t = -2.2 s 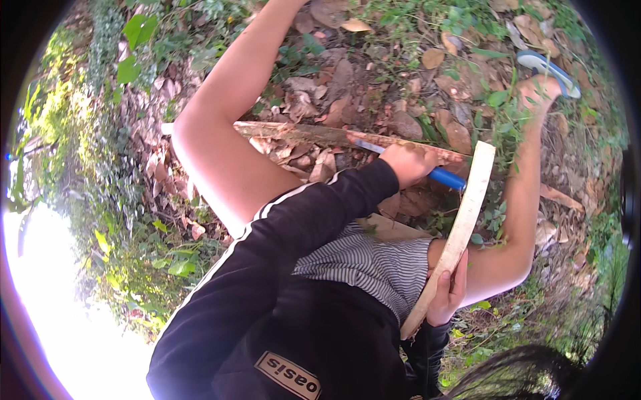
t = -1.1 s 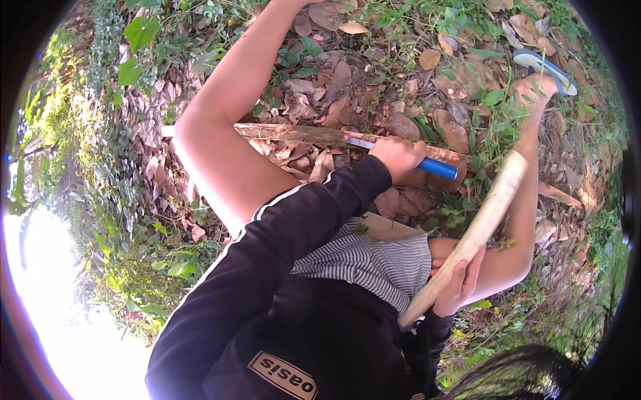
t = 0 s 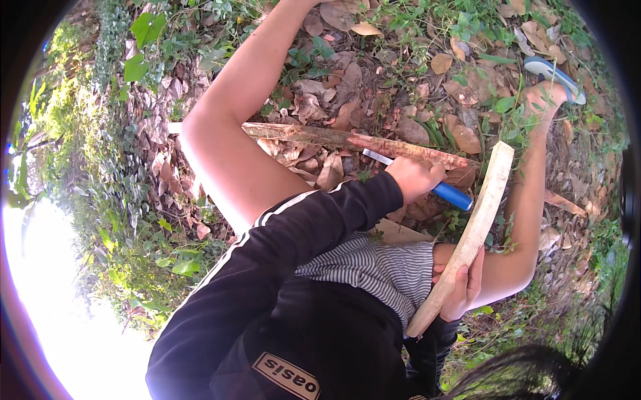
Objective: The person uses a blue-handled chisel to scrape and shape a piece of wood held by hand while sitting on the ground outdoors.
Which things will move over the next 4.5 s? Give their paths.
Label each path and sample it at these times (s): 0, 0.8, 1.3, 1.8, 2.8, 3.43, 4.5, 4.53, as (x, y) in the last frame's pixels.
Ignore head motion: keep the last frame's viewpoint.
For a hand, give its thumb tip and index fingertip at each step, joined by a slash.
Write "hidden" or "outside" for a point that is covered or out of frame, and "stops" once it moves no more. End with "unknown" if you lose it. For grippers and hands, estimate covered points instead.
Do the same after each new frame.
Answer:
blue-handled chisel: (438, 188) (434, 177) (418, 156) (441, 184) (434, 174) (432, 170) (435, 178) (435, 179)
pale wooden baton: (472, 240) (460, 243) (469, 242) (469, 239) (469, 237) (467, 242) (482, 244) (488, 247)
left hand: (438, 180)/(431, 175) (428, 175)/(429, 167) (410, 154)/(410, 145) (437, 177)/(437, 169) (427, 167)/(425, 160) (420, 163)/(423, 154) (432, 173)/(429, 164) (432, 173)/(430, 165)
right hand: (468, 266)/(480, 245) (456, 274)/(473, 253) (461, 268)/(477, 247) (465, 268)/(480, 244) (459, 272)/(478, 248) (453, 273)/(470, 251) (472, 270)/(485, 247) (474, 272)/(488, 251)

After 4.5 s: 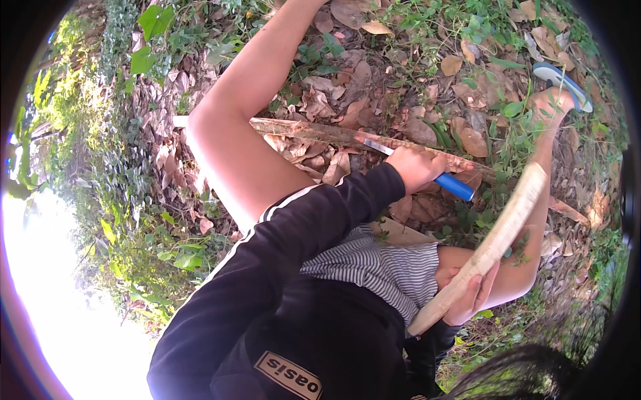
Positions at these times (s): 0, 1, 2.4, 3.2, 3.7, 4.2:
blue-handled chisel: (441, 180) (439, 177) (436, 173) (438, 171) (431, 171) (424, 170)
pale wooden baton: (491, 250) (482, 246) (481, 246) (474, 245) (466, 245) (479, 251)
left hand: (437, 174)/(435, 166) (433, 174)/(430, 163) (432, 168)/(433, 160) (426, 168)/(429, 160) (420, 165)/(423, 157) (413, 161)/(414, 156)
right hand: (477, 274)/(491, 254) (474, 272)/(485, 248) (474, 270)/(486, 247) (459, 279)/(479, 258) (452, 271)/(473, 251) (463, 271)/(480, 254)

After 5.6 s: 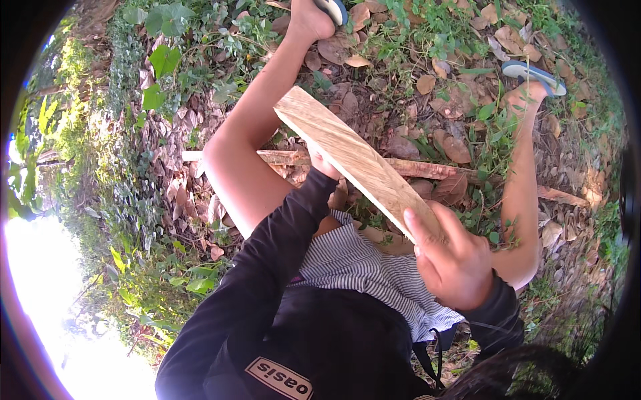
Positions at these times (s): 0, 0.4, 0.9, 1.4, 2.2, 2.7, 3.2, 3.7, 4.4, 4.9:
blue-handled chisel: hidden hidden (355, 140) (410, 192) (416, 186) (419, 178) (418, 182) (411, 180) (416, 190) (421, 188)
pale wooden baton: (361, 165) (355, 168) (490, 208) (477, 231) (486, 240) (452, 247) (443, 250) (437, 254) (453, 255) (467, 255)
left hand: (345, 130)/(339, 142) (328, 110)/(333, 115) (383, 144)/(372, 156) (424, 187)/(407, 187) (422, 181)/(409, 178) (413, 176)/(410, 170) (407, 175)/(408, 170) (401, 175)/(400, 169) (410, 186)/(411, 179) (421, 183)/(420, 177)
right hand: (430, 247)/(419, 213) (419, 245)/(414, 208) (483, 250)/(492, 221) (469, 268)/(483, 241) (473, 275)/(491, 249) (446, 278)/(467, 255) (444, 272)/(461, 252) (438, 278)/(452, 257) (449, 275)/(463, 254) (463, 275)/(476, 256)

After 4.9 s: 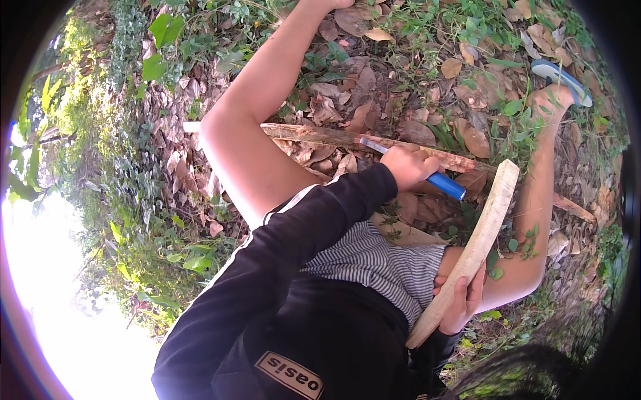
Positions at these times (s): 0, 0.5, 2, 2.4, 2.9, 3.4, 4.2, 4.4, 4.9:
blue-handled chisel: (433, 178) (435, 173) (437, 157) (413, 149) (434, 167) (432, 164) (432, 173) (435, 175) (418, 153)
pale wooden baton: (474, 255) (489, 257) (479, 243) (460, 246) (479, 250) (485, 250) (472, 245) (469, 246) (475, 247)
left hand: (433, 173)/(434, 166) (428, 169)/(434, 161) (429, 156)/(429, 148) (410, 150)/(409, 140) (426, 165)/(426, 158) (423, 162)/(425, 154) (425, 166)/(426, 160) (429, 172)/(434, 164) (410, 155)/(412, 147)
right hand: (467, 276)/(482, 256) (470, 279)/(489, 262) (461, 277)/(485, 258) (451, 272)/(472, 250) (469, 277)/(487, 255) (466, 278)/(488, 261) (466, 270)/(481, 247) (461, 275)/(478, 250) (453, 276)/(471, 253)

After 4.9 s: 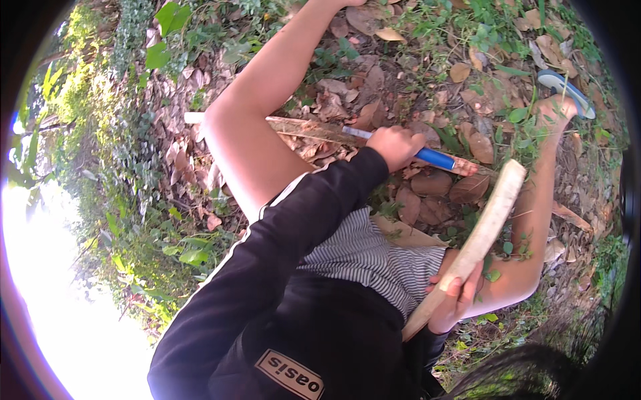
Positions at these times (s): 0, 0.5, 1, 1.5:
blue-handled chisel: (421, 154) (436, 175) (432, 173) (416, 159)
pale wooden baton: (475, 250) (476, 248) (462, 246) (445, 244)
left hand: (413, 157)/(415, 148) (435, 174)/(439, 165) (426, 169)/(434, 160) (412, 159)/(419, 149)
right hand: (452, 278)/(470, 256) (469, 279)/(487, 256) (456, 276)/(475, 254) (446, 270)/(462, 245)

